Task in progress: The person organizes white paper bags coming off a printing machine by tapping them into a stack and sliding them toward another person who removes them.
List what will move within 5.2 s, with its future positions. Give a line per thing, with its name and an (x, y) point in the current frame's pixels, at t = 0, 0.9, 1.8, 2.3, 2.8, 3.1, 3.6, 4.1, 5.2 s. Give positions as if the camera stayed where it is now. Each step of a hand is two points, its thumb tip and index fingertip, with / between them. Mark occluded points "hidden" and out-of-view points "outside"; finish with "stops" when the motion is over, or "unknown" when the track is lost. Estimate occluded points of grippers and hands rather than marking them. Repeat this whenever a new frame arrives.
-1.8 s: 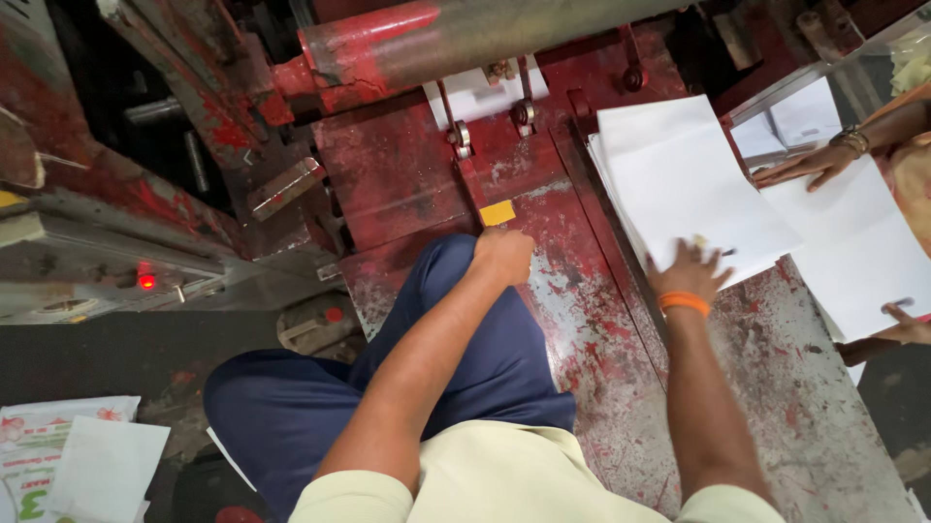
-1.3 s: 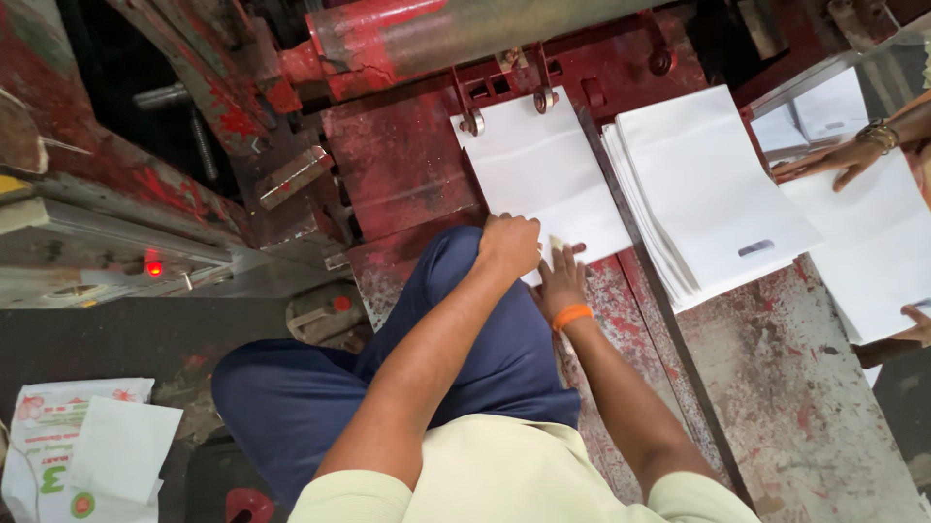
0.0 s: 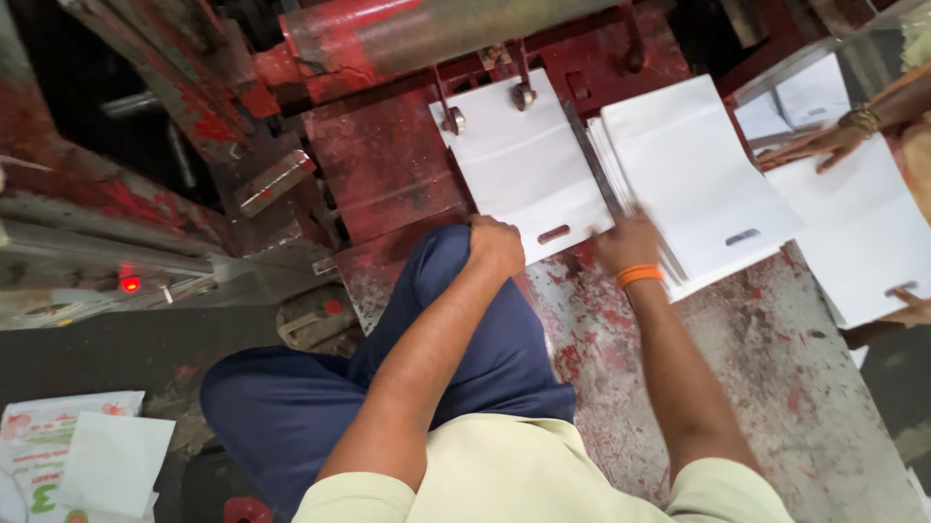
white paper bag: (695, 177) (525, 172) hidden hidden hidden hidden hidden hidden hidden
white paper bag: hidden (700, 178) (525, 180) (481, 88) hidden hidden hidden hidden hidden
white paper bag: hidden hidden (691, 179) (692, 178) (527, 179) (523, 175) hidden hidden hidden
white paper bag: hidden hidden hidden hidden (694, 174) (694, 174) (592, 188) (522, 171) hidden
white paper bag: hidden hidden hidden hidden hidden hidden (703, 173) (703, 173) (520, 169)
left hand: (513, 250)/(504, 235) (518, 245)/(505, 221) (524, 244)/(512, 237) (516, 252)/(515, 250) (522, 240)/(511, 231) (512, 244)/(501, 231) (524, 247)/(520, 242) (508, 245)/(496, 231) (515, 253)/(513, 218)
right hand: (594, 230)/(613, 207) (520, 274)/(531, 236) (514, 287)/(526, 253) (647, 245)/(698, 223) (511, 282)/(526, 248) (579, 235)/(596, 213) (568, 279)/(589, 261) (549, 250)/(560, 221) (578, 233)/(600, 203)

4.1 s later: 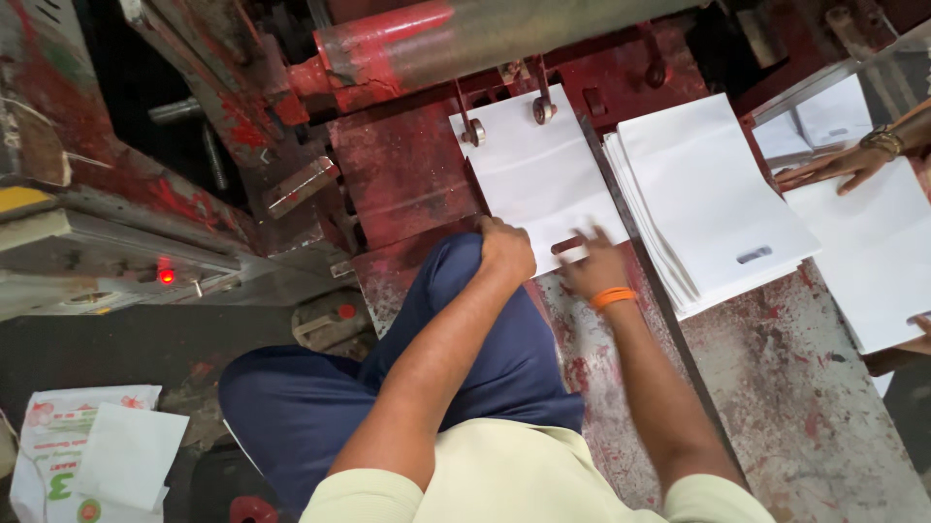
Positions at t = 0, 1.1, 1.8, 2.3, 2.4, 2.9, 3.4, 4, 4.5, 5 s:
white paper bag: (711, 192) (536, 180) hidden hidden hidden hidden hidden hidden hidden hidden
white paper bag: hidden (709, 194) (552, 202) (508, 98) (508, 98) hidden hidden hidden hidden hidden
white paper bag: hidden hidden (707, 190) (703, 188) (705, 190) (545, 193) (502, 103) hidden hidden hidden
white paper bag: hidden hidden hidden hidden hidden (707, 194) (704, 194) (540, 211) (528, 348) hidden
white paper bag: hidden hidden hidden hidden hidden hidden hidden (698, 226) (729, 440) (568, 233)
left hand: (523, 252)/(511, 239) (529, 261)/(528, 226) (545, 256)/(533, 248) (525, 263)/(523, 258) (535, 260)/(531, 255) (530, 256)/(520, 239) (530, 263)/(529, 255) (530, 283)/(520, 273) (561, 520)/(555, 512) (556, 285)/(541, 273)
right hand: (562, 260)/(574, 232) (592, 243)/(615, 216) (529, 294)/(541, 269) (649, 253)/(706, 226) (652, 252)/(691, 230) (525, 291)/(538, 262) (642, 270)/(692, 239) (524, 307)/(535, 274) (682, 485)/(712, 482) (550, 324)/(559, 290)

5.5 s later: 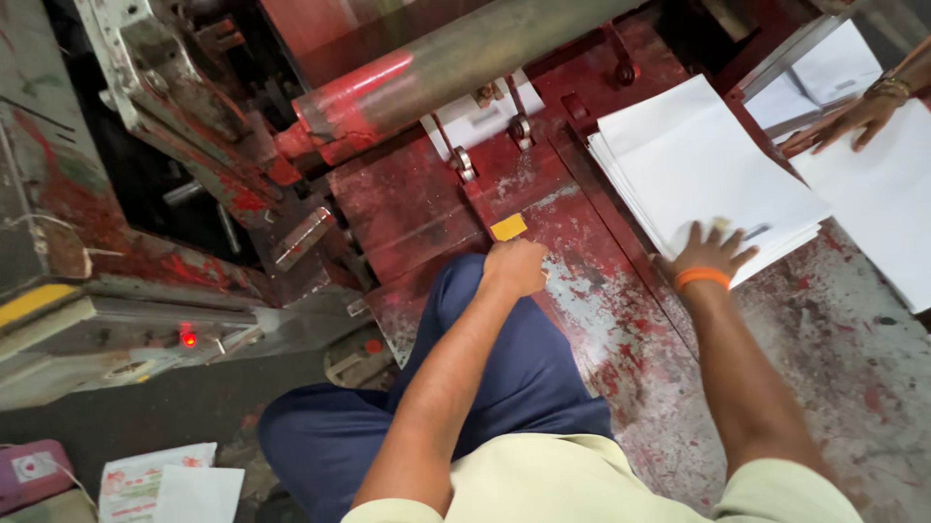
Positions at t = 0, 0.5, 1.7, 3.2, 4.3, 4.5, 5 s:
white paper bag: (703, 174) (548, 190) hidden hidden hidden hidden hidden
white paper bag: hidden (711, 176) (535, 183) hidden hidden hidden hidden
white paper bag: hidden hidden hidden hidden (610, 193) (558, 211) (516, 149)
left hand: (541, 274)/(533, 265) (542, 251)/(530, 242) (526, 255)/(515, 238) (522, 258)/(521, 256) (530, 251)/(528, 251) (538, 250)/(530, 246) (523, 254)/(514, 238)
right hand: (647, 253)/(693, 217) (529, 287)/(541, 258) (542, 275)/(554, 240) (603, 262)/(632, 243) (588, 275)/(612, 255) (541, 303)/(556, 284) (619, 238)/(663, 216)

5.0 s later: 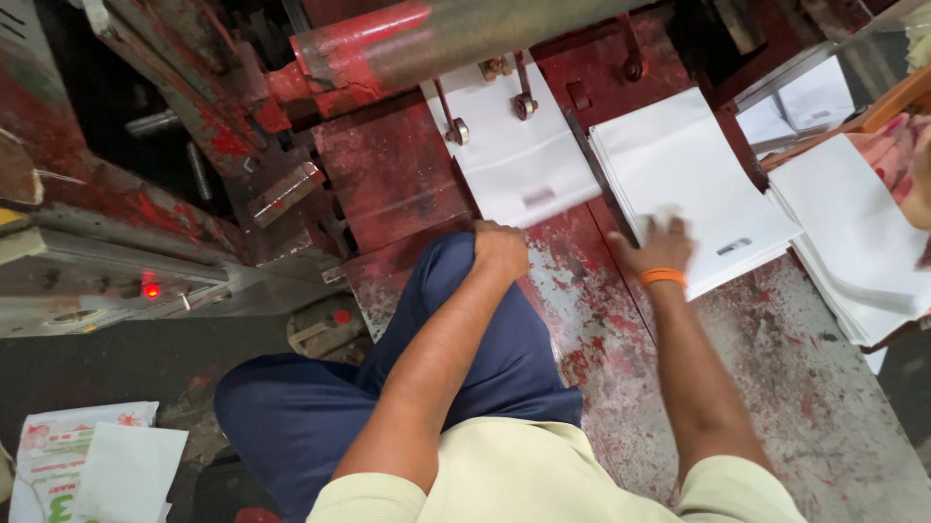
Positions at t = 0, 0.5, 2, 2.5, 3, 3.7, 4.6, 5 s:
white paper bag: (689, 185) (564, 205) hidden hidden hidden hidden hidden hidden
white paper bag: hidden (693, 182) (528, 176) hidden hidden hidden hidden hidden
white paper bag: hidden hidden (690, 183) (566, 210) (530, 178) hidden hidden hidden
white paper bag: hidden hidden hidden hidden hidden (694, 179) (598, 206) (533, 170)
left hand: (517, 250)/(508, 233) (533, 243)/(523, 239) (524, 252)/(510, 234) (531, 251)/(523, 246) (528, 252)/(515, 242) (535, 249)/(524, 249) (528, 251)/(523, 251) (517, 252)/(510, 243)
right hand: (609, 237)/(651, 216) (542, 295)/(556, 274) (580, 238)/(598, 213) (553, 286)/(573, 272) (558, 253)/(573, 223) (531, 295)/(533, 275) (556, 236)/(558, 220) (518, 203)/(527, 172)

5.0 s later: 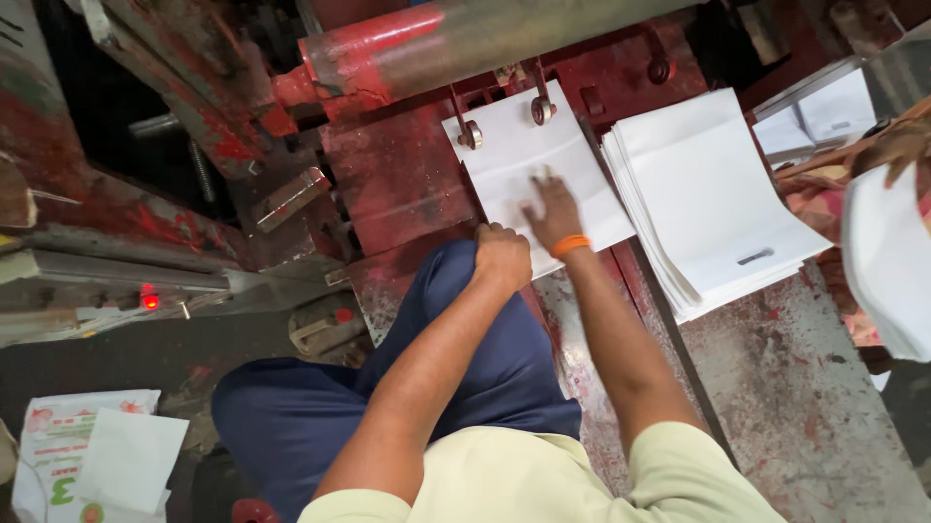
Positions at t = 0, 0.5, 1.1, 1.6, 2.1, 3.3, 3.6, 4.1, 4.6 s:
white paper bag: (713, 192) (627, 209) (527, 194) hidden hidden hidden hidden hidden hidden
white paper bag: hidden (720, 198) (720, 198) (561, 212) (547, 176) hidden hidden hidden hidden
white paper bag: hidden hidden hidden (727, 183) (727, 183) (565, 142) hidden hidden hidden
white paper bag: hidden hidden hidden hidden hidden (717, 199) (644, 205) (548, 172) hidden
white paper bag: hidden hidden hidden hidden hidden hidden hidden (721, 188) (650, 202)
left hand: (520, 259)/(513, 249) (523, 269)/(520, 265) (528, 267)/(518, 258) (536, 248)/(524, 239) (537, 251)/(527, 241) (555, 241)/(550, 219) (526, 257)/(520, 246) (540, 251)/(536, 217) (551, 250)/(537, 245)
right hand: (523, 208)/(534, 176) (591, 273)/(618, 253) (568, 254)/(595, 225) (543, 278)/(561, 263) (544, 262)/(558, 230) (628, 260)/(673, 227) (598, 278)/(620, 260) (535, 269)/(545, 238) (603, 273)/(626, 257)

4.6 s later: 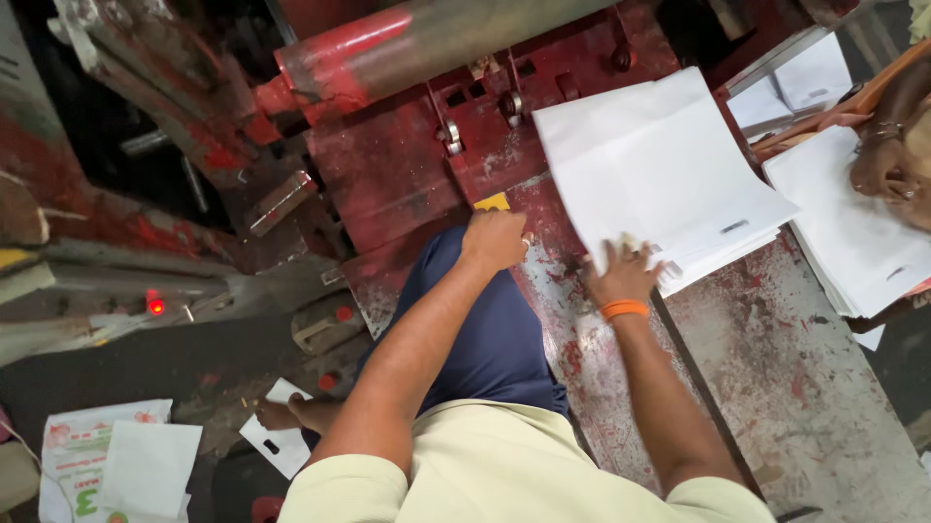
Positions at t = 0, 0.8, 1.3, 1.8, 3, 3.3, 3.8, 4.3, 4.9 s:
white paper bag: (623, 186) (492, 134) hidden hidden hidden hidden hidden hidden hidden
white paper bag: hidden (680, 166) (552, 205) (503, 143) hidden hidden hidden hidden hidden
white paper bag: hidden hidden (682, 168) (682, 168) (478, 97) hidden hidden hidden hidden
white paper bag: hidden hidden hidden hidden (683, 168) (576, 197) (513, 170) hidden hidden
white paper bag: hidden hidden hidden hidden hidden (689, 165) (689, 165) (575, 194) (499, 147)
white paper bag: hidden hidden hidden hidden hidden hidden hidden (694, 163) (674, 168)
left hand: (530, 239)/(516, 235) (526, 268)/(503, 250) (527, 242)/(514, 237) (516, 248)/(499, 236) (517, 257)/(512, 250) (527, 243)/(515, 239) (513, 252)/(502, 237) (523, 242)/(514, 235) (507, 248)/(499, 237)
right hand: (585, 259)/(608, 241) (616, 237)/(667, 201) (525, 300)/(535, 277) (596, 226)/(634, 205) (630, 243)/(674, 217) (550, 282)/(566, 266) (562, 233)/(584, 207) (552, 280)/(572, 261) (584, 225)/(615, 200)

